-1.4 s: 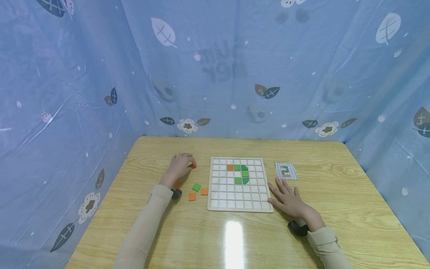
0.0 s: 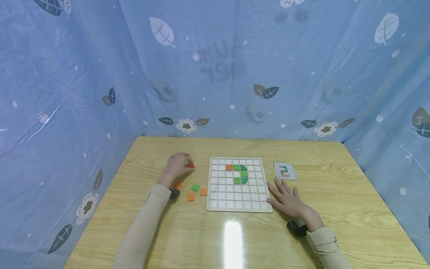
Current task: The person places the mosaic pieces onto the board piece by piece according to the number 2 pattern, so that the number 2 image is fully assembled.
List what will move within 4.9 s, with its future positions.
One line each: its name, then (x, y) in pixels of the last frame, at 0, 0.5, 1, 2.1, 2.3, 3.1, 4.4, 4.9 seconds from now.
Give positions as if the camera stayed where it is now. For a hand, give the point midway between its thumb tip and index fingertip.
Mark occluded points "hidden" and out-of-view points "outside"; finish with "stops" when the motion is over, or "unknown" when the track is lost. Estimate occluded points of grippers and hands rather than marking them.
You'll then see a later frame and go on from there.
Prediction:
red quarter-circle tile: (191, 166) (193, 166) (198, 167) (213, 171) (215, 172) (225, 177) stops
left hand: (193, 169) (196, 169) (201, 170) (215, 174) (218, 175) (227, 180) stops

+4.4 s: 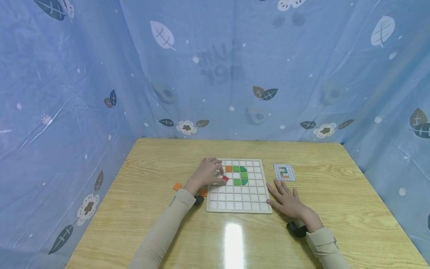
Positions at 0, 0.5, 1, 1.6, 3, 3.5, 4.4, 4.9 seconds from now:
left hand: (225, 181) (227, 181) (229, 182) (230, 183) (213, 180) (204, 181) (193, 187) (193, 188)

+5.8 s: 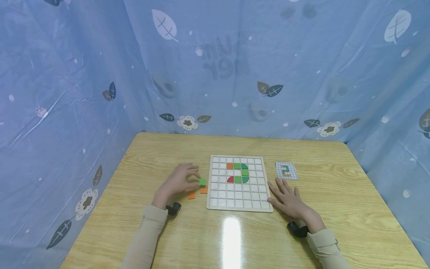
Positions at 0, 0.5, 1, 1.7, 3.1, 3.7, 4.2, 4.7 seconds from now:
green square tile: (203, 182) (213, 185) (221, 187) (229, 186) stops
left hand: (200, 183) (210, 187) (218, 188) (227, 188) (229, 188) (224, 184) (212, 180) (199, 179)

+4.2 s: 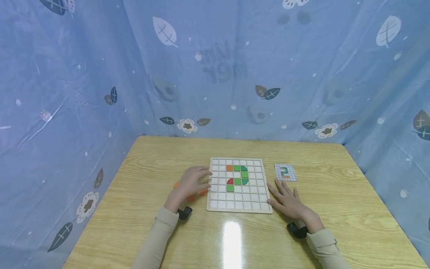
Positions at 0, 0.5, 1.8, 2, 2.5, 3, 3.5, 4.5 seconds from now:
orange square tile: (176, 185) hidden (178, 186) (178, 185) (180, 185) (187, 184) (196, 185) (214, 187)
left hand: (212, 182) (199, 181) (177, 186) (177, 186) (180, 186) (187, 186) (196, 187) (214, 189)

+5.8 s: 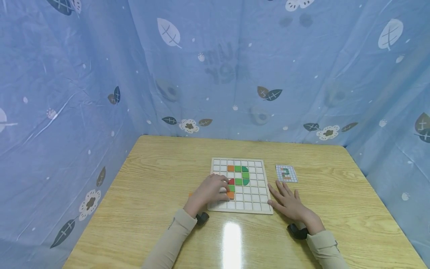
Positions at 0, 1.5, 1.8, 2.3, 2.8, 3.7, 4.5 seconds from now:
left hand: (231, 198) (215, 191) (209, 190) (203, 192) (196, 196) (190, 198) (193, 196)

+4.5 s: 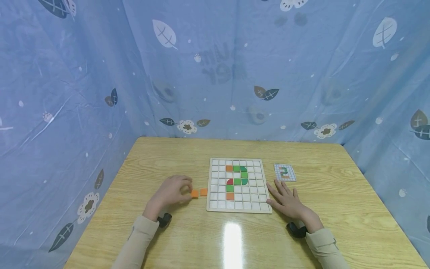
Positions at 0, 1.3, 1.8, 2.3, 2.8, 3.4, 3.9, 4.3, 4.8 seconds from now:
orange square tile: (195, 194) (214, 192) (224, 193) (233, 195) (237, 196) stops
left hand: (192, 196) (211, 195) (221, 196) (230, 198) (235, 198) (236, 198) (237, 198) (237, 198) (233, 197)

